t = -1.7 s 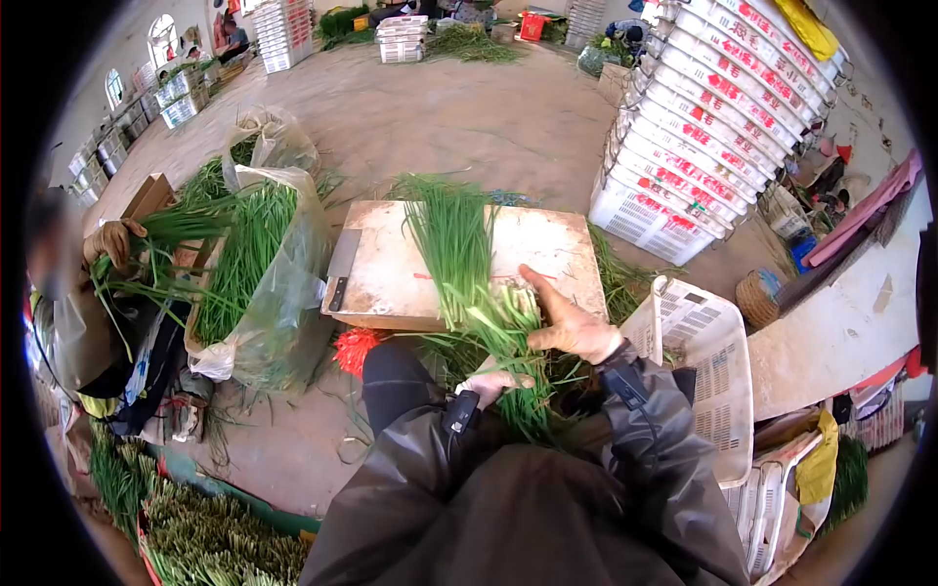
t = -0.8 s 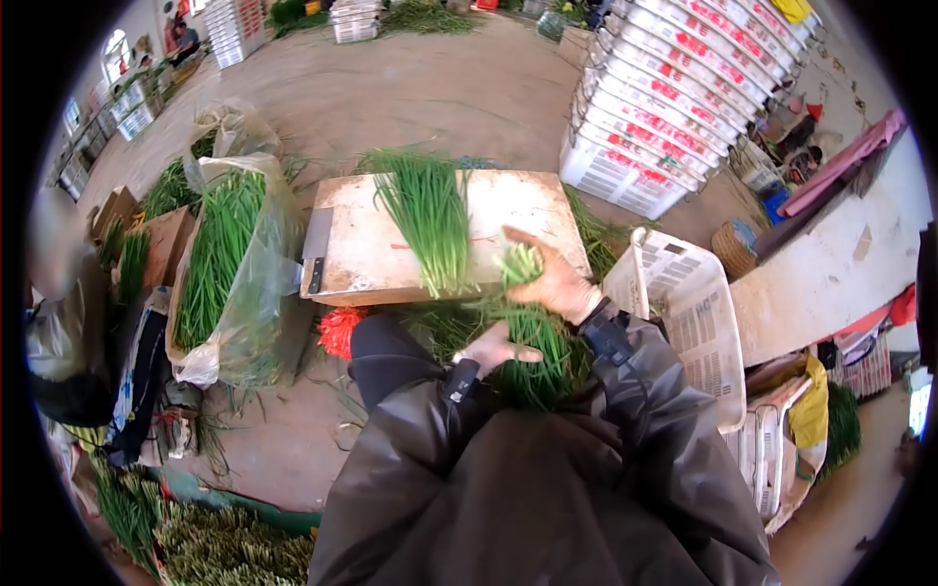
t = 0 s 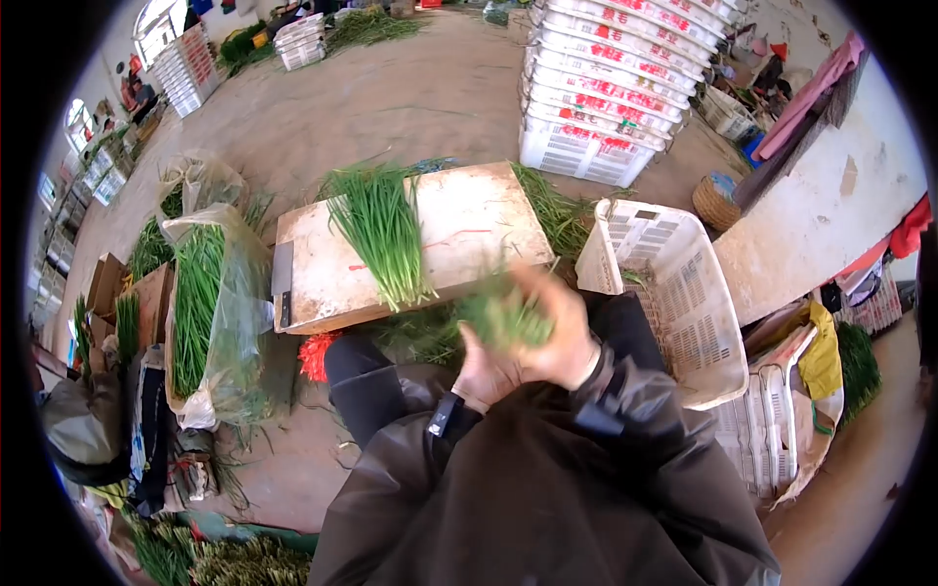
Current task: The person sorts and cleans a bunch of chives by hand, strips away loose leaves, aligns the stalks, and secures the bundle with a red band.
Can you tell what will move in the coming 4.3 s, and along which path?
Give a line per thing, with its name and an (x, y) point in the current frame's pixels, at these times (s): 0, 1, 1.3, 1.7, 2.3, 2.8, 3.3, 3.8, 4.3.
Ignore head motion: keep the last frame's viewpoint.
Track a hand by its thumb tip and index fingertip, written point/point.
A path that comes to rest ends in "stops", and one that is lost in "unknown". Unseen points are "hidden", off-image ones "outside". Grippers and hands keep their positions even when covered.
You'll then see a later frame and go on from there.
bunch of green chives: (506, 319) (465, 257) (462, 243) (461, 239) (452, 255) (455, 262) (452, 203) (457, 160) (483, 153)
left hand: (454, 320)/(527, 310) (453, 259)/(482, 258) (450, 254)/(477, 258) (451, 243)/(475, 253) (447, 253)/(475, 251) (451, 256)/(474, 256) (478, 224)/(467, 208) (461, 174)/(476, 165) (489, 179)/(488, 174)
right hand: (491, 330)/(514, 258) (569, 264)/(569, 260) (553, 267)/(550, 264) (580, 254)/(583, 257) (523, 241)/(519, 252) (507, 294)/(502, 309) (448, 214)/(459, 190) (462, 185)/(476, 132) (468, 176)/(471, 162)

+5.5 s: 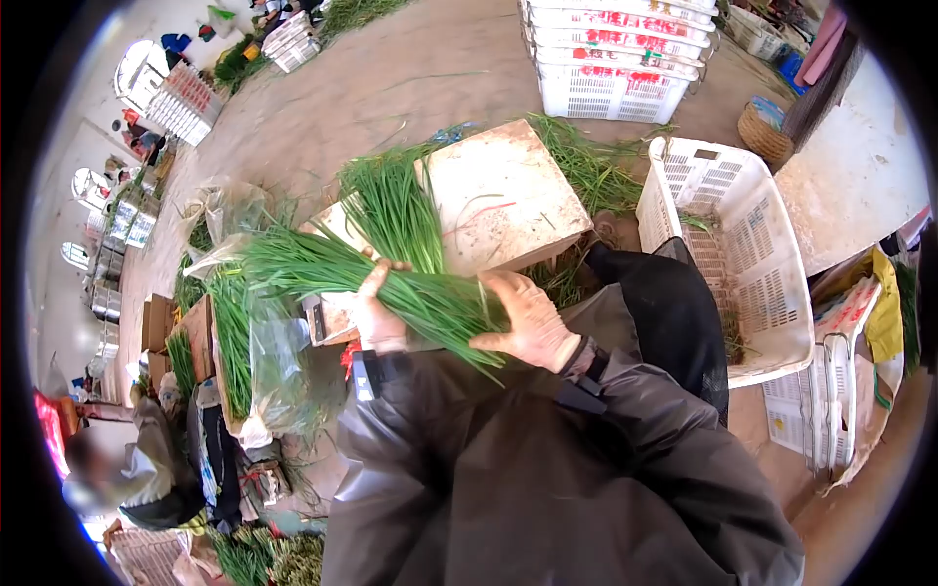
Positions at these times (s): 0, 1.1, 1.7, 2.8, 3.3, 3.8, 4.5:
bunch of green chives: (384, 286) (393, 398) stops
left hand: (385, 264)/(371, 251) (342, 400)/(338, 388) (342, 405)/(338, 393) (344, 406)/(339, 394) (345, 400)/(350, 384) (344, 395)/(351, 380) (348, 400)/(345, 387)
right hand: (476, 339)/(484, 274) (509, 342)/(509, 330) (514, 307)/(516, 301) (479, 366)/(492, 372) (496, 357)/(488, 327) (464, 377)/(458, 370) (521, 326)/(522, 316)

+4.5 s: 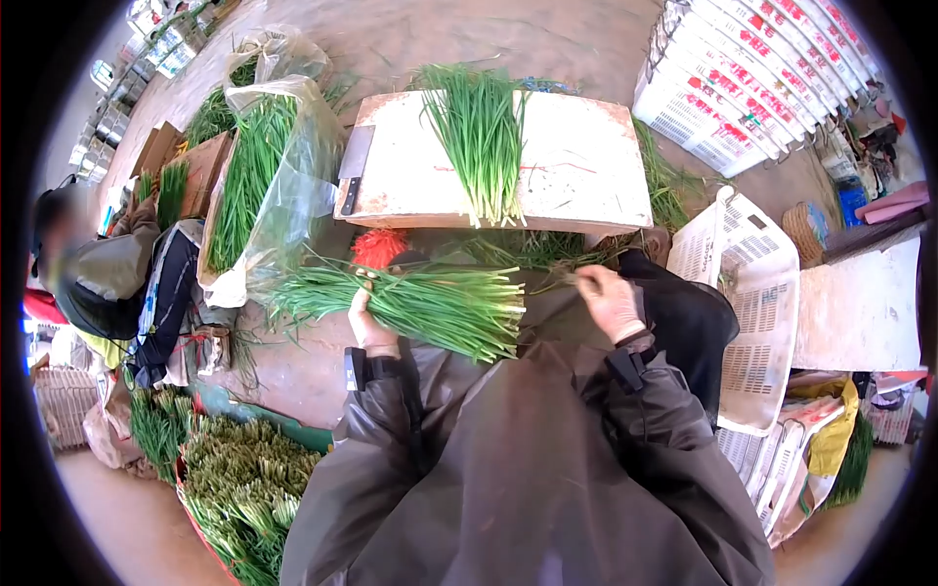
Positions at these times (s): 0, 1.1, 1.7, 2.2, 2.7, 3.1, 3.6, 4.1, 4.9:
bunch of green chives: (410, 303) (407, 301) (409, 302) (410, 302) (414, 300) (411, 299) (408, 302) (402, 301) (387, 300)
left hand: (366, 285)/(367, 271) (364, 287)/(366, 265) (372, 291)/(377, 281) (368, 298)/(372, 275) (376, 305)/(367, 261) (373, 302)/(369, 260) (364, 298)/(365, 266) (376, 297)/(378, 264) (364, 298)/(383, 269)
right hand: (580, 282)/(583, 273) (502, 307)/(507, 304) (534, 277)/(536, 277) (627, 268)/(640, 252) (483, 276)/(483, 273) (511, 243)/(505, 238) (621, 261)/(623, 249) (446, 275)/(444, 266) (430, 289)/(431, 277)

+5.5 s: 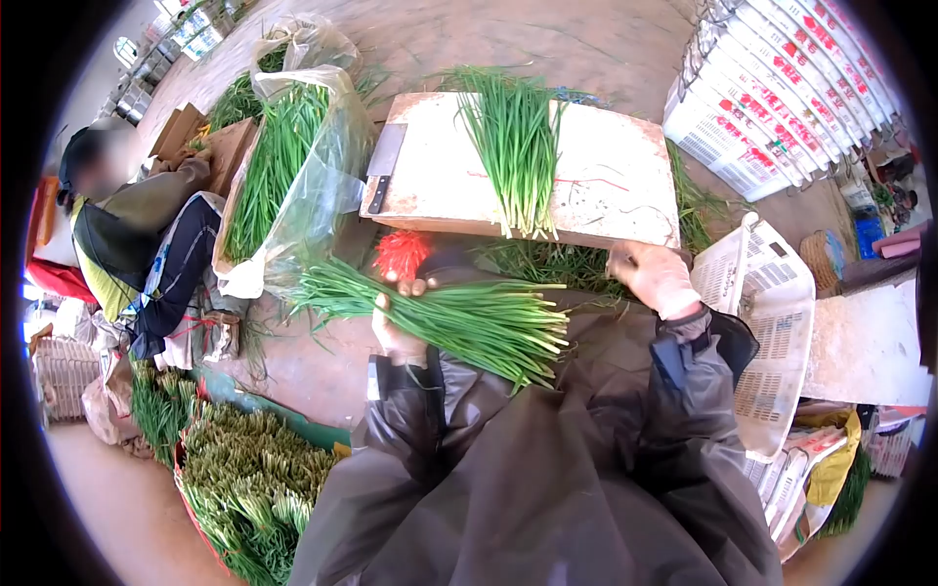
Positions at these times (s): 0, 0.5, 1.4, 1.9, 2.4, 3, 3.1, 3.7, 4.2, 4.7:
bunch of green chives: (440, 315) (430, 313) (443, 312) (439, 312) (499, 205) (547, 265) (540, 267) (470, 281) (444, 289) (437, 302)
left hand: (380, 298)/(390, 279) (382, 301)/(393, 280) (390, 294)/(404, 268) (398, 285)/(409, 264) (508, 205)/(514, 198) (541, 236)/(568, 213) (535, 242)/(555, 222) (452, 242)/(461, 242) (424, 258)/(431, 245) (402, 270)/(413, 258)
right hand: (613, 261)/(622, 260) (547, 339)/(556, 332) (507, 294)/(504, 241) (460, 278)/(464, 250) (521, 284)/(513, 250) (551, 286)/(533, 291) (552, 286)/(533, 293) (572, 361)/(564, 310) (539, 328)/(547, 320) (655, 299)/(653, 286)

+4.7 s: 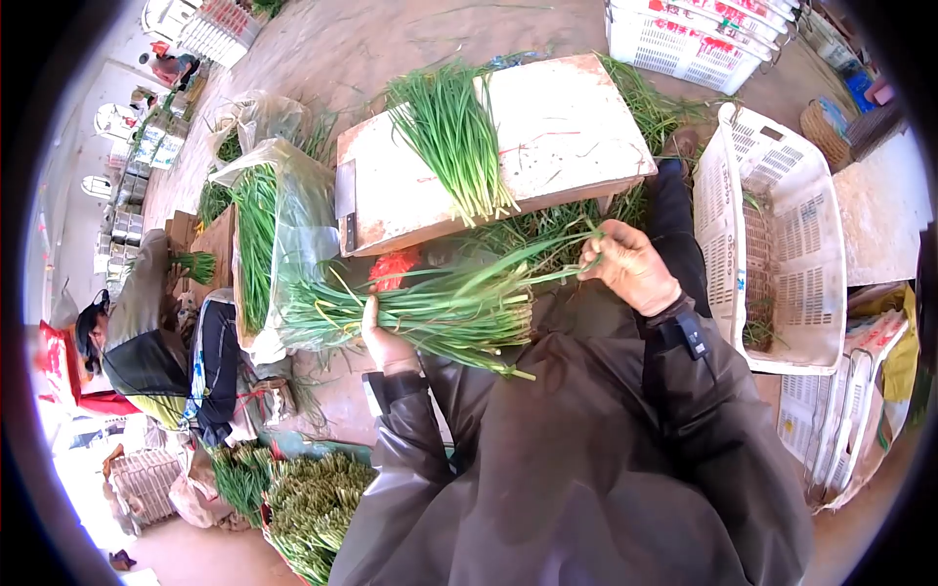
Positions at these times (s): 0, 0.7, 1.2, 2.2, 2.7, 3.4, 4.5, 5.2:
right hand: (609, 243)/(600, 230) (597, 272)/(604, 243) (568, 256)/(564, 267) (538, 317)/(543, 307) (583, 297)/(577, 269) (520, 307)/(511, 290) (519, 320)/(513, 313) (516, 299)/(516, 294)

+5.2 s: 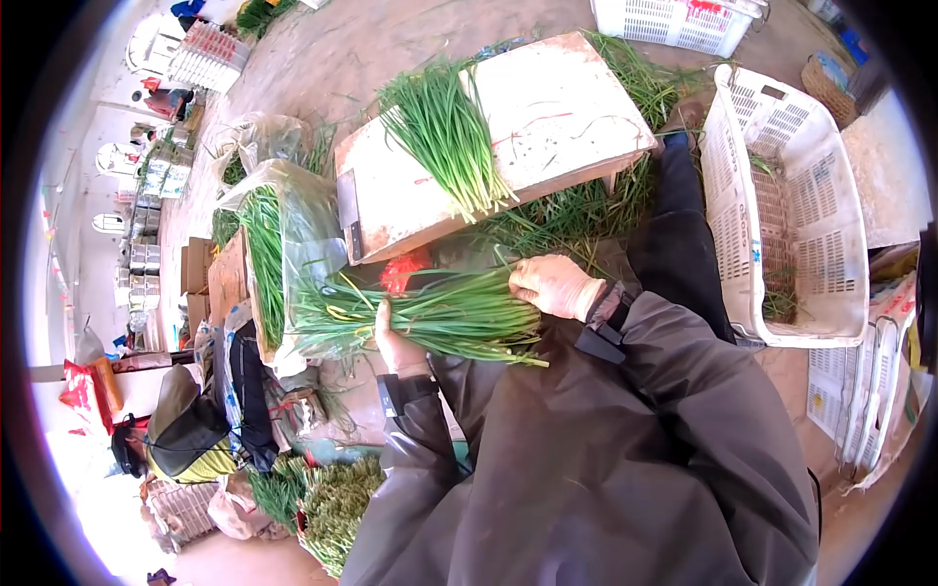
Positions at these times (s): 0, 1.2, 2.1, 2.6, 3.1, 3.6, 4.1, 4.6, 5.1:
right hand: (519, 292)/(519, 288) (547, 259)/(552, 258) (564, 258)/(560, 246) (527, 290)/(515, 280) (539, 296)/(537, 287) (560, 268)/(562, 264) (508, 290)/(508, 281) (535, 305)/(533, 286) (578, 243)/(585, 247)

